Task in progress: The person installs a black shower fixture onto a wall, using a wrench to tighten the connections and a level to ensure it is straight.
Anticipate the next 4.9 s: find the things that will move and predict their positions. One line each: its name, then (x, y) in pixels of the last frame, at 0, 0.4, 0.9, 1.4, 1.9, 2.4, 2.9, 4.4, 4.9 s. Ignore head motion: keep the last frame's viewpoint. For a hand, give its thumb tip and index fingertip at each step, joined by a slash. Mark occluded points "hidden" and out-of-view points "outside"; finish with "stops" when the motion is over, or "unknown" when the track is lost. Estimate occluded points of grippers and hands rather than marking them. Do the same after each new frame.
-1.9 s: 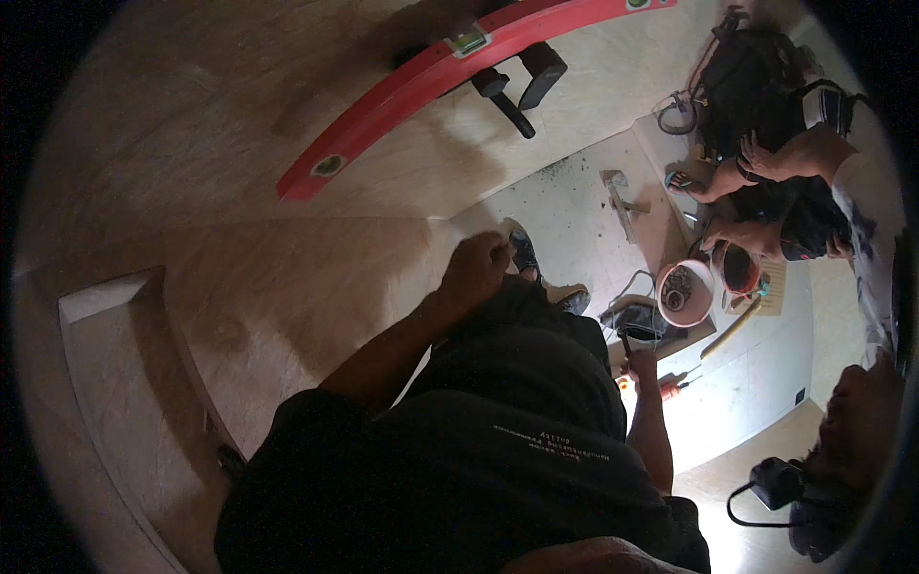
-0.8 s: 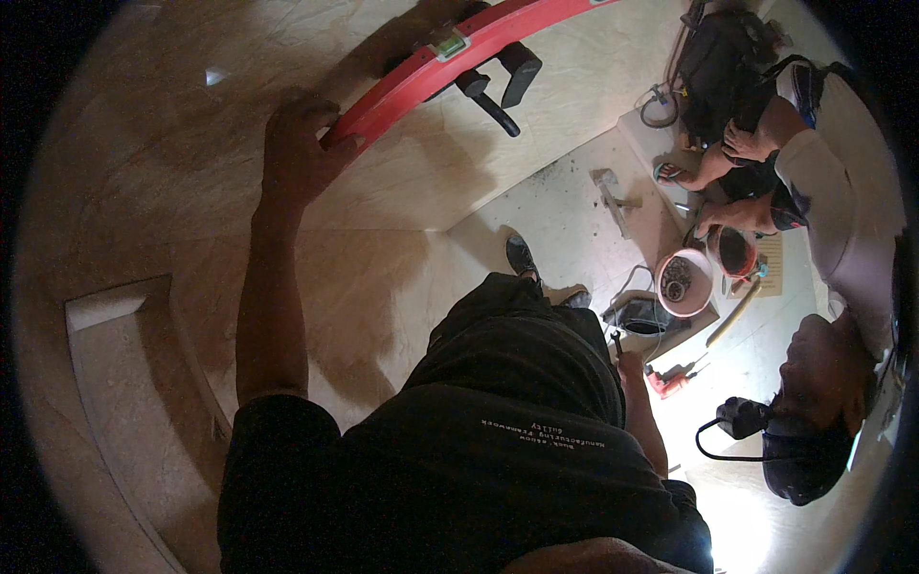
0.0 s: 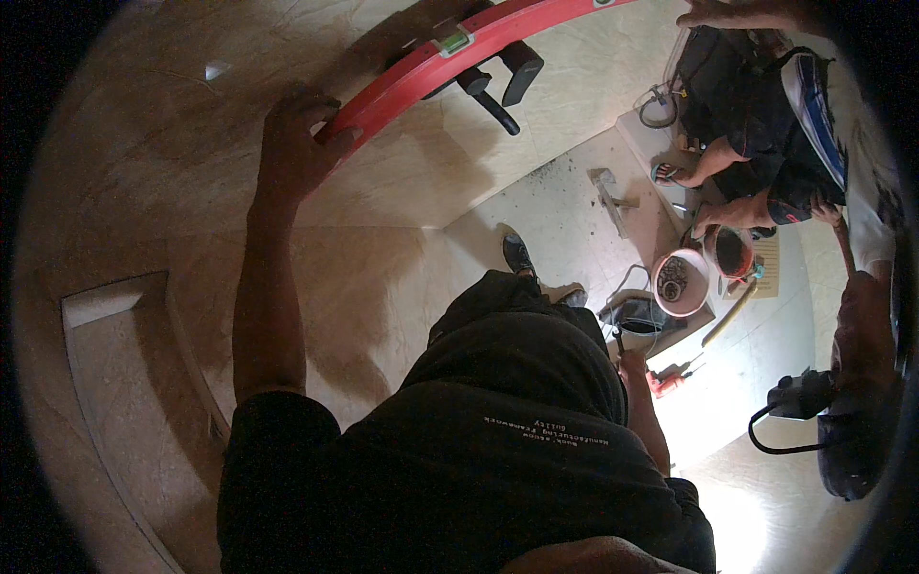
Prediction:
red spirit level: (455, 50) (452, 52) (449, 54) (453, 53) (458, 49) (458, 47) (452, 39) (438, 44) (453, 63)
left hand: (352, 129)/(338, 109) (351, 133)/(336, 113) (358, 132)/(342, 115) (397, 102)/(383, 67) (453, 59)/(461, 22) (457, 45)/(464, 31) (445, 37)/(445, 26) (421, 45)/(420, 16) (459, 177)/(446, 189)

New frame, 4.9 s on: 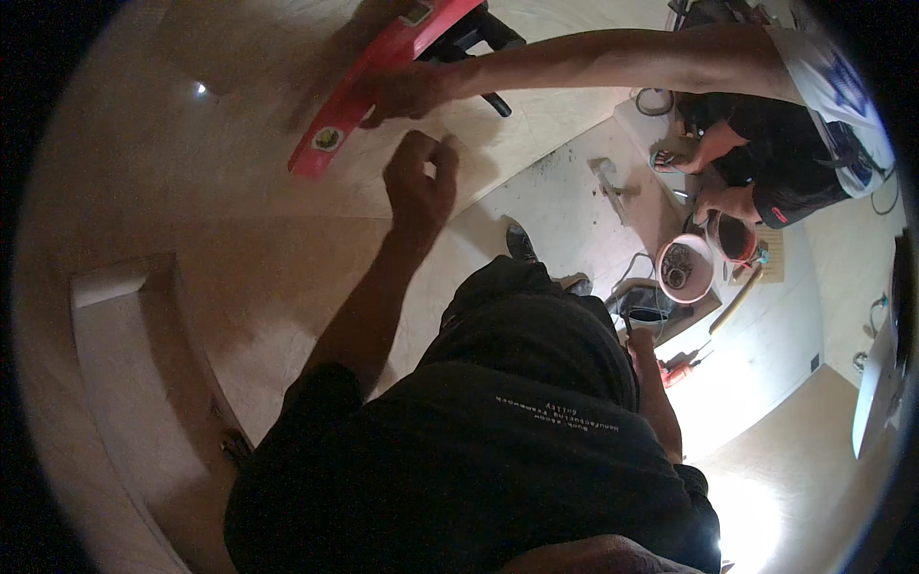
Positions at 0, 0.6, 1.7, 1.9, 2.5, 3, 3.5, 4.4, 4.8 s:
left hand: (452, 144)/(441, 156) (472, 193)/(468, 206) (473, 198)/(472, 205) (501, 178)/(499, 187) (467, 279)/(460, 283) (484, 267)/(476, 271) (477, 272)/(470, 274) (488, 271)/(477, 271) (470, 189)/(472, 195)
right hand: (626, 336)/(627, 341) (639, 325)/(639, 331) (626, 320)/(626, 330) (633, 325)/(632, 335) (632, 335)/(635, 338) (637, 319)/(632, 334) (629, 330)/(630, 337) (635, 328)/(636, 333) (640, 318)/(638, 322)

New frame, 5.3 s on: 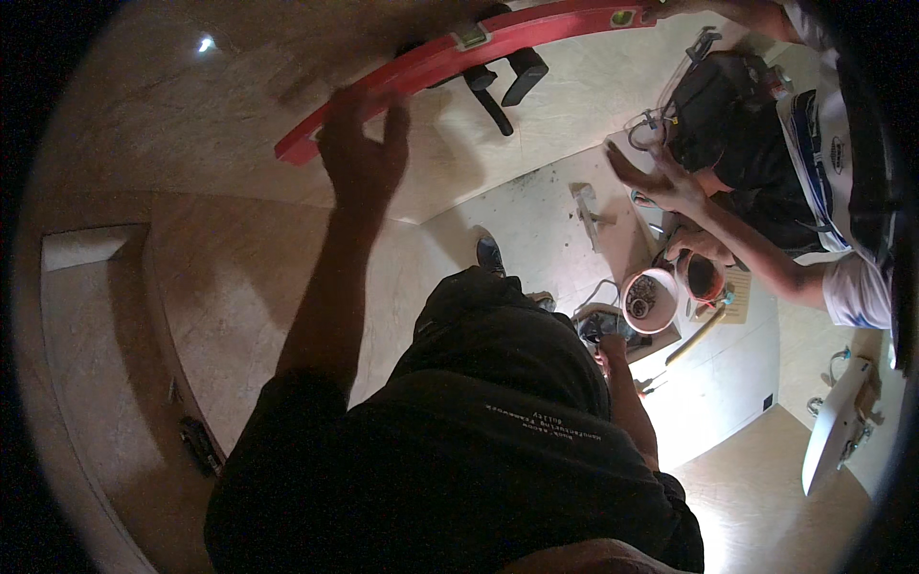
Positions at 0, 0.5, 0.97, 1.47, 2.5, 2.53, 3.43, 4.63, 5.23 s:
red spirit level: (472, 44) (475, 47) (467, 45) (473, 43) (479, 42) (479, 42) (501, 95) (552, 20) (552, 20)
open-end wrench: (599, 339) (593, 342) (588, 344) (593, 343) (611, 331) (612, 331) (605, 287) (639, 228) (633, 229)
left hand: (402, 99)/(388, 94) (400, 83)/(388, 58) (391, 94)/(381, 73) (401, 87)/(388, 66) (399, 94)/(383, 83) (399, 94)/(383, 84) (519, 127)/(511, 103) (420, 85)/(434, 76) (383, 100)/(417, 89)
right hand: (600, 340)/(597, 340) (593, 346)/(594, 349) (590, 349)/(593, 350) (595, 351)/(599, 352) (611, 336)/(611, 339) (611, 335)/(610, 338) (605, 298)/(604, 299) (625, 233)/(626, 233) (632, 242)/(632, 241)

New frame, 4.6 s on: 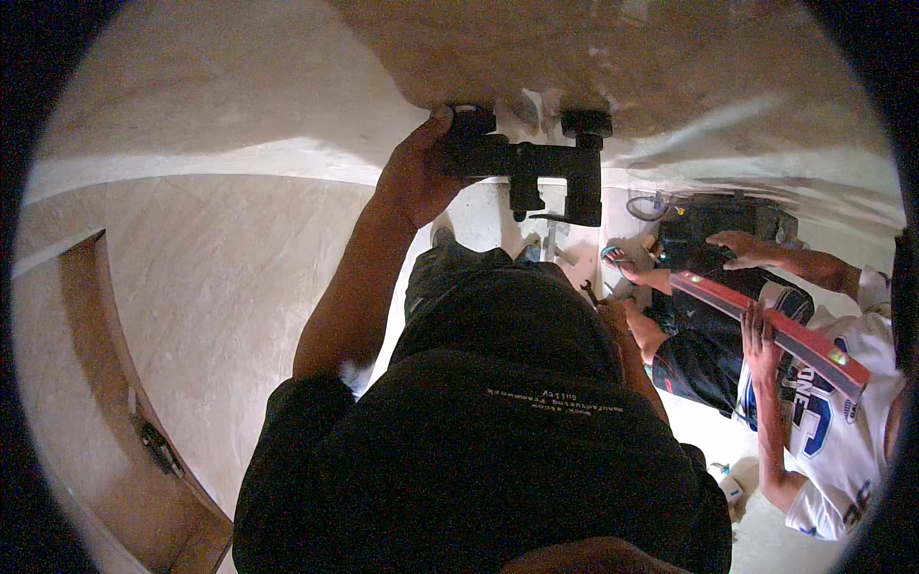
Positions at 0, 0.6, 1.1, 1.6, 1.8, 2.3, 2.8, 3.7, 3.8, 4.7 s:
open-end wrench: (595, 298) (589, 303) (586, 327) (483, 192) (448, 174) (461, 164) (444, 155) (386, 159) (397, 151) (346, 176)
left hand: (460, 130)/(482, 112) (405, 132)/(454, 124) (365, 157)/(418, 140) (383, 154)/(426, 141) (384, 158)/(422, 144) (394, 162)/(425, 148) (372, 160)/(428, 149) (396, 185)/(431, 172) (400, 179)/(438, 168) (399, 185)/(429, 176)
right hand: (579, 297)/(581, 296) (582, 315)/(582, 313) (600, 341)/(599, 340) (533, 245)/(535, 214) (501, 184)/(499, 171) (505, 170)/(495, 153) (513, 168)/(497, 155) (408, 148)/(393, 120) (419, 136)/(413, 106) (358, 173)/(343, 154)

